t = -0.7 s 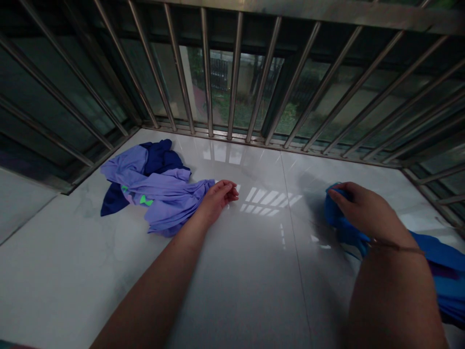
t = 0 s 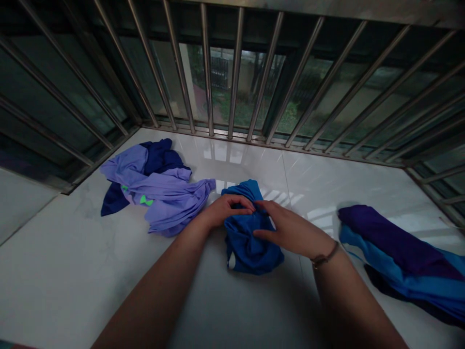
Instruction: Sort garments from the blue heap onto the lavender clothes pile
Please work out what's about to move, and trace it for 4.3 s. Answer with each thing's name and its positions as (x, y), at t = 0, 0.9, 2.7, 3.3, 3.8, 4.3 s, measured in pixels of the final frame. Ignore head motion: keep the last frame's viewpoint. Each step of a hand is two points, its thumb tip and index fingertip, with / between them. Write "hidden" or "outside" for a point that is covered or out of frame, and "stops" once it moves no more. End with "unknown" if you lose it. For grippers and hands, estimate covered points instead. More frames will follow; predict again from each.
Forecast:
blue shirt with white logo: (249, 233) (272, 187) (291, 202) (246, 219) (255, 216) (238, 233)
left hand: (254, 213)/(251, 213) (250, 219)/(250, 213) (235, 185)/(241, 189) (216, 185)/(232, 192) (236, 193)/(239, 193) unknown
right hand: (256, 228)/(253, 205) (286, 194)/(296, 159) (345, 181)/(319, 186) (253, 222)/(250, 191) (269, 198)/(268, 193) (244, 214)/(256, 181)

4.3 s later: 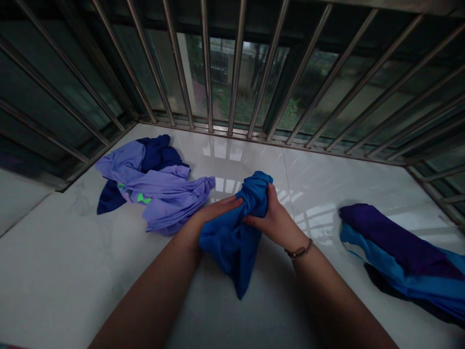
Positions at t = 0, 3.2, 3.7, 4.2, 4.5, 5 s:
blue shirt with white logo: (238, 233) (143, 204) stops
dark purple garment: (392, 239) (247, 226) (267, 207) (238, 186) (263, 208) (264, 207)
right hand: (245, 213)/(256, 179) (273, 189)/(265, 193) (312, 188)/(295, 186) (248, 203)/(254, 206) (255, 196)/(260, 213) (281, 183)/(273, 199)

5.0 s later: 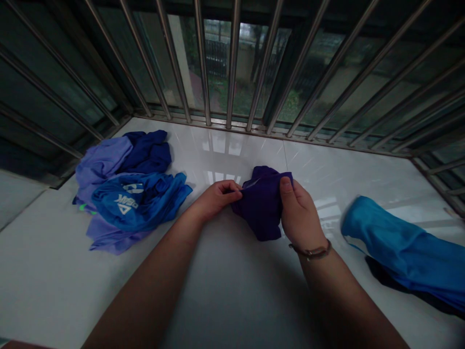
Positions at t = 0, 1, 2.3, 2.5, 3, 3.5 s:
dark purple garment: (262, 201) (273, 200) (243, 220) (256, 197) (258, 190) (174, 177)
left hand: (245, 195)/(234, 197) (241, 190)/(243, 194) (231, 195)/(226, 194) (246, 200)/(246, 181) (240, 197)/(247, 187) (243, 190)/(246, 189)
right hand: (281, 176)/(273, 192) (304, 169)/(287, 174) (242, 210)/(240, 195) (263, 184)/(264, 170) (254, 198)/(258, 176) (252, 225)/(236, 194)

